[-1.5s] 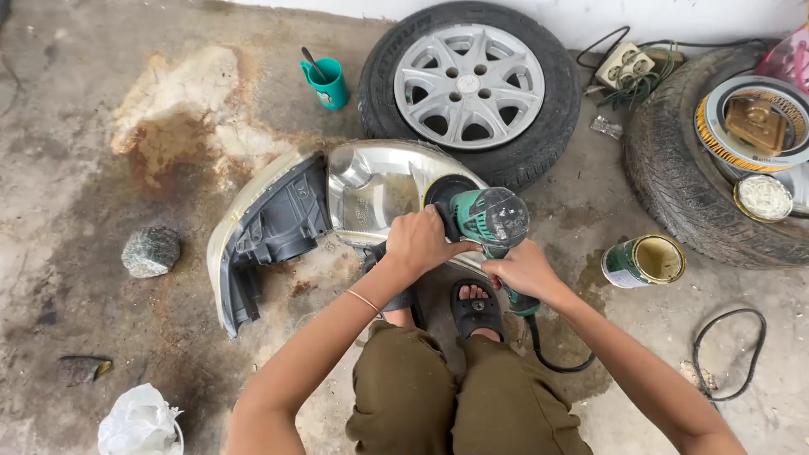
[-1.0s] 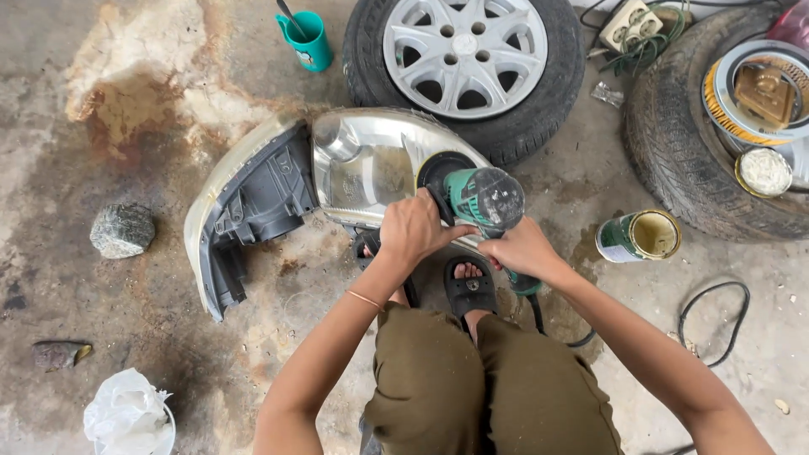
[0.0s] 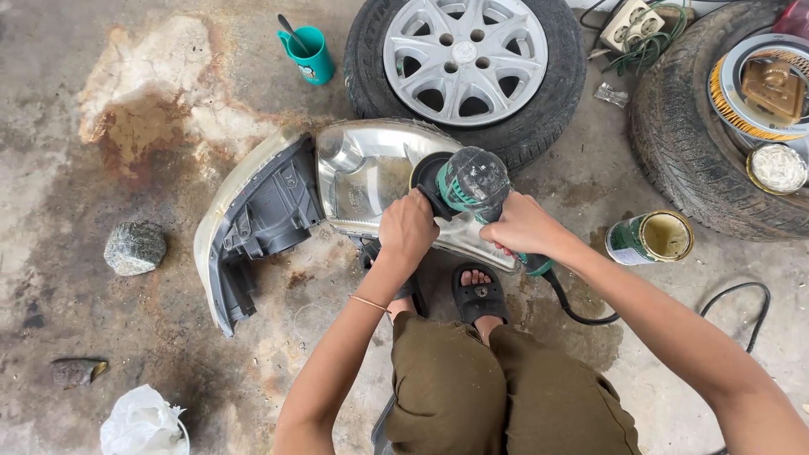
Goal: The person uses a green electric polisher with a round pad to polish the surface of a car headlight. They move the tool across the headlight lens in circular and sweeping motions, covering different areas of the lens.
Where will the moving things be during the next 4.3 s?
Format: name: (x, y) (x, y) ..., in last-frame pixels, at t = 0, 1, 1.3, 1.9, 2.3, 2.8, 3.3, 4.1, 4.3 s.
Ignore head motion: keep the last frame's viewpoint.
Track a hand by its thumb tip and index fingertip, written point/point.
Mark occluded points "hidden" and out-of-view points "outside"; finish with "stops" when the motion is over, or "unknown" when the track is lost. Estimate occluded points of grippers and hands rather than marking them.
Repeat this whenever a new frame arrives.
green electric polisher: (469, 185) (442, 110) (436, 96) (416, 95) (409, 102) (414, 131) (405, 170) (418, 228) (431, 235)
left hand: (425, 223)/(416, 214) (412, 168)/(404, 163) (404, 157)/(396, 150) (386, 152)/(383, 151) (386, 162)/(378, 160) (395, 188)/(385, 187) (392, 224)/(384, 225) (404, 256)/(397, 263) (421, 266)/(389, 257)
right hand: (491, 236)/(499, 247) (476, 157)/(479, 156) (471, 146)/(479, 143) (457, 133)/(462, 138) (455, 141)/(461, 147) (461, 162)/(466, 172) (454, 202)/(461, 209) (457, 265)/(458, 244) (471, 270)/(473, 252)

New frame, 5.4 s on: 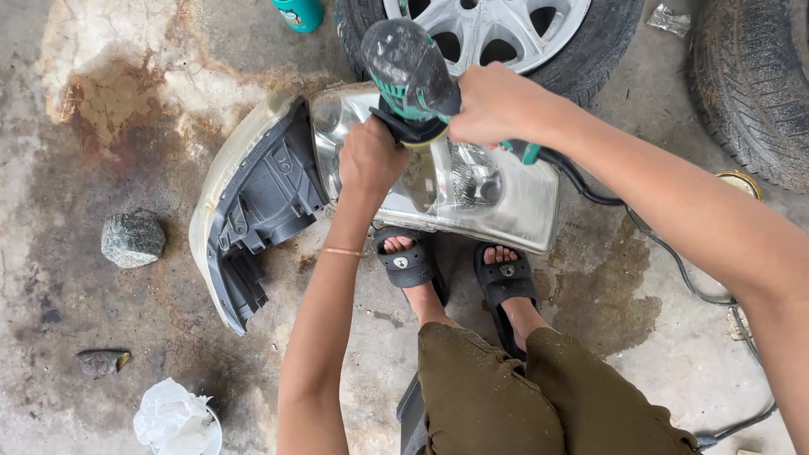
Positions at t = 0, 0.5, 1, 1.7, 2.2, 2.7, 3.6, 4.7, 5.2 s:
green electric polisher: (411, 78) (415, 162) (416, 75) (444, 130) (486, 57) (513, 48) (547, 55) (593, 88) (615, 118)
left hand: (397, 144)/(381, 144) (407, 211)/(390, 208) (402, 147)/(389, 144) (426, 194)/(406, 182) (417, 127)/(420, 126) (430, 118)/(428, 118) (458, 120)/(454, 118) (510, 143)/(502, 133) (536, 153)/(530, 148)
right hand: (475, 132)/(483, 136) (477, 201)/(474, 201) (478, 127)/(480, 126) (498, 183)/(499, 172) (532, 124)/(554, 119) (550, 129)/(576, 128) (576, 133)/(597, 135) (619, 161)/(636, 163) (622, 186)/(619, 174)

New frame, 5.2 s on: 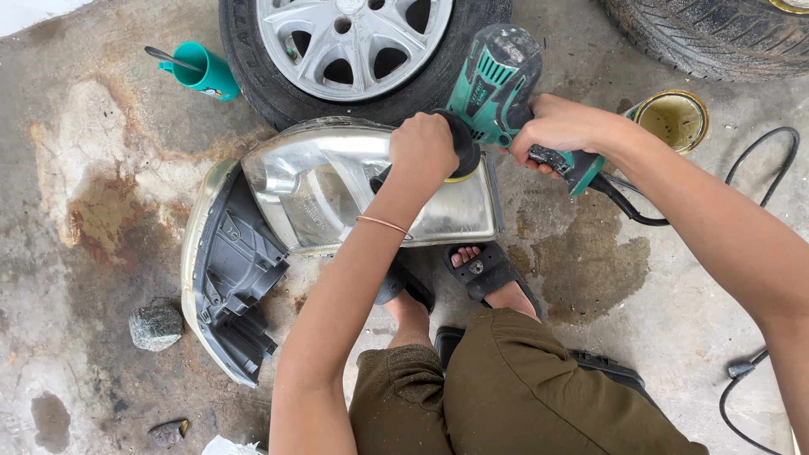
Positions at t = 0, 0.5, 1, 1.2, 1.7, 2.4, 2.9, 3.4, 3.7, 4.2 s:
green electric polisher: (493, 92) (534, 120) (467, 85) (417, 66) (418, 69) (536, 129) (470, 100) (412, 87) (404, 84) (513, 122)
left hand: (438, 148)/(435, 144) (473, 169)/(472, 168) (413, 140)/(410, 138) (368, 129)/(364, 129) (374, 139)/(369, 136) (471, 168)/(468, 165) (415, 156)/(412, 155) (371, 159)/(363, 159) (366, 162)/(361, 160) (454, 182)/(447, 173)
right hand: (514, 160)/(517, 144) (546, 188)/(549, 181) (483, 154)/(484, 152) (444, 135)/(444, 131) (452, 138)/(455, 133) (539, 193)/(539, 182) (496, 166)/(495, 162) (451, 156)/(460, 124) (449, 155)/(451, 139) (531, 188)/(533, 181)

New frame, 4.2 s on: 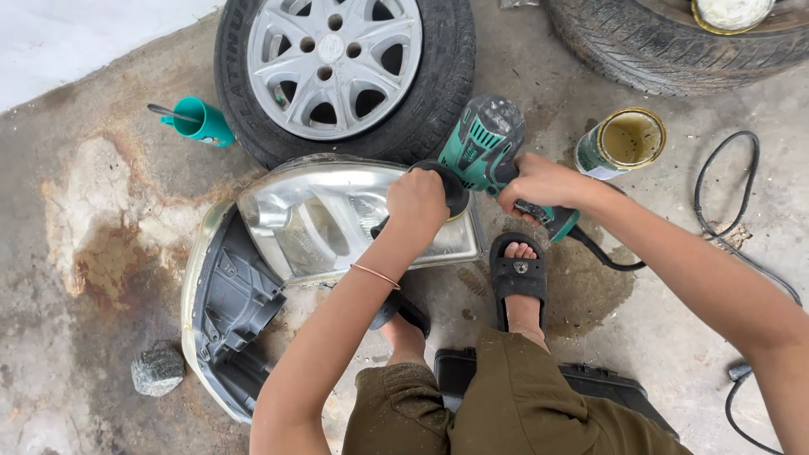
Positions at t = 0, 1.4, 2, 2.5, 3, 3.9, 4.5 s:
green electric polisher: (482, 147) (523, 254) (516, 272) (507, 281) (501, 284) (512, 200) (527, 239)
left hand: (434, 205)/(427, 197) (468, 289)/(461, 251) (463, 305)/(454, 267) (454, 308)/(444, 282) (447, 315)/(438, 285) (470, 242)/(458, 223) (479, 280)/(468, 263)
right hand: (503, 205)/(506, 198) (529, 292)/(540, 311) (519, 312)/(532, 315) (505, 308)/(515, 303) (507, 318)/(520, 320) (520, 249)/(520, 254) (523, 285)/(538, 299)

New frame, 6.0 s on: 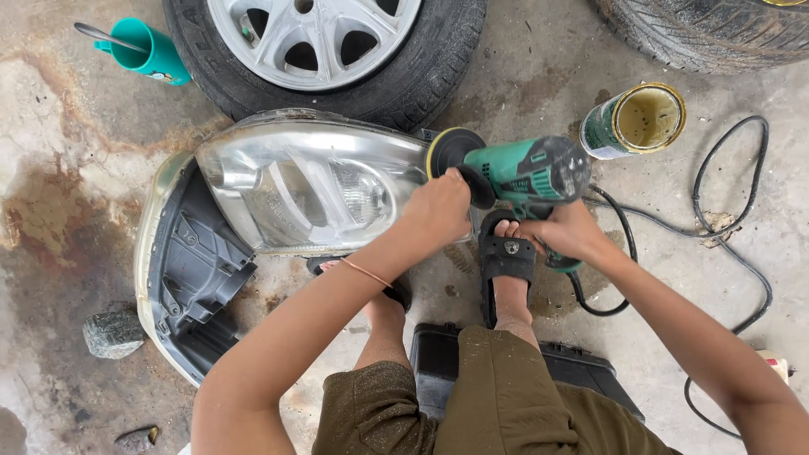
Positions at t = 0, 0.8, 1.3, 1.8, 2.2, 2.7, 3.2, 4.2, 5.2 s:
green electric polisher: (523, 173) (519, 240) (517, 165) (514, 251) (446, 198) (451, 167) (458, 229) (481, 196) (268, 96)
left hand: (461, 213)/(449, 185) (455, 272)/(451, 239) (454, 205)/(443, 182) (453, 284)/(449, 248) (386, 251)/(371, 219) (400, 230)/(381, 203) (400, 285)/(384, 249) (429, 266)/(419, 238) (276, 188)/(247, 188)
right hand: (519, 223)/(531, 240) (518, 283)/(537, 310) (521, 222)/(523, 209) (520, 299)/(536, 322) (451, 243)/(465, 261) (462, 220)/(457, 200) (480, 275)/(484, 286) (500, 262)/(513, 263) (336, 156)/(345, 151)

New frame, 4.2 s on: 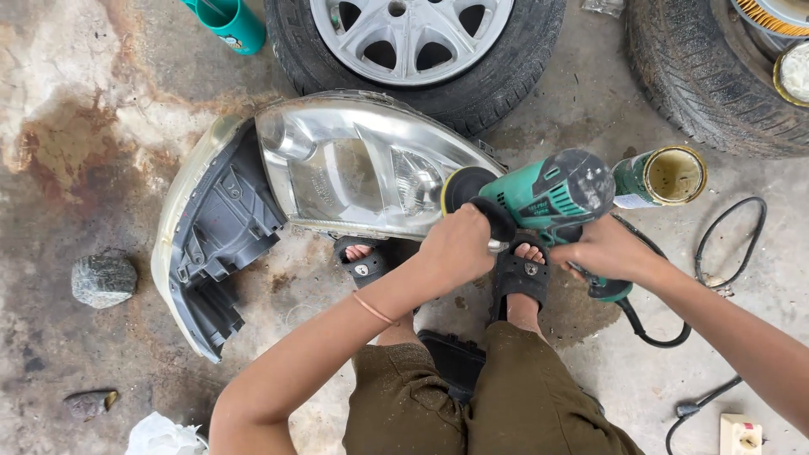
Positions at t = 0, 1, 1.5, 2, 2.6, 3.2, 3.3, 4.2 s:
green electric polisher: (544, 196) (385, 61) (415, 53) (461, 62) (542, 111) (576, 180) (572, 167) (449, 66)
left hand: (481, 252)/(471, 227) (350, 153)/(329, 143) (365, 144)/(357, 163) (400, 152)/(388, 141) (482, 174)/(468, 169) (518, 219)/(510, 216) (512, 210)/(504, 208) (402, 140)/(402, 134)
right hand: (550, 259)/(563, 262) (439, 124)/(450, 121) (461, 118)/(474, 121) (503, 128)/(519, 132) (558, 177)/(557, 174) (569, 238)/(561, 222) (562, 229)/(554, 203) (458, 145)/(465, 147)

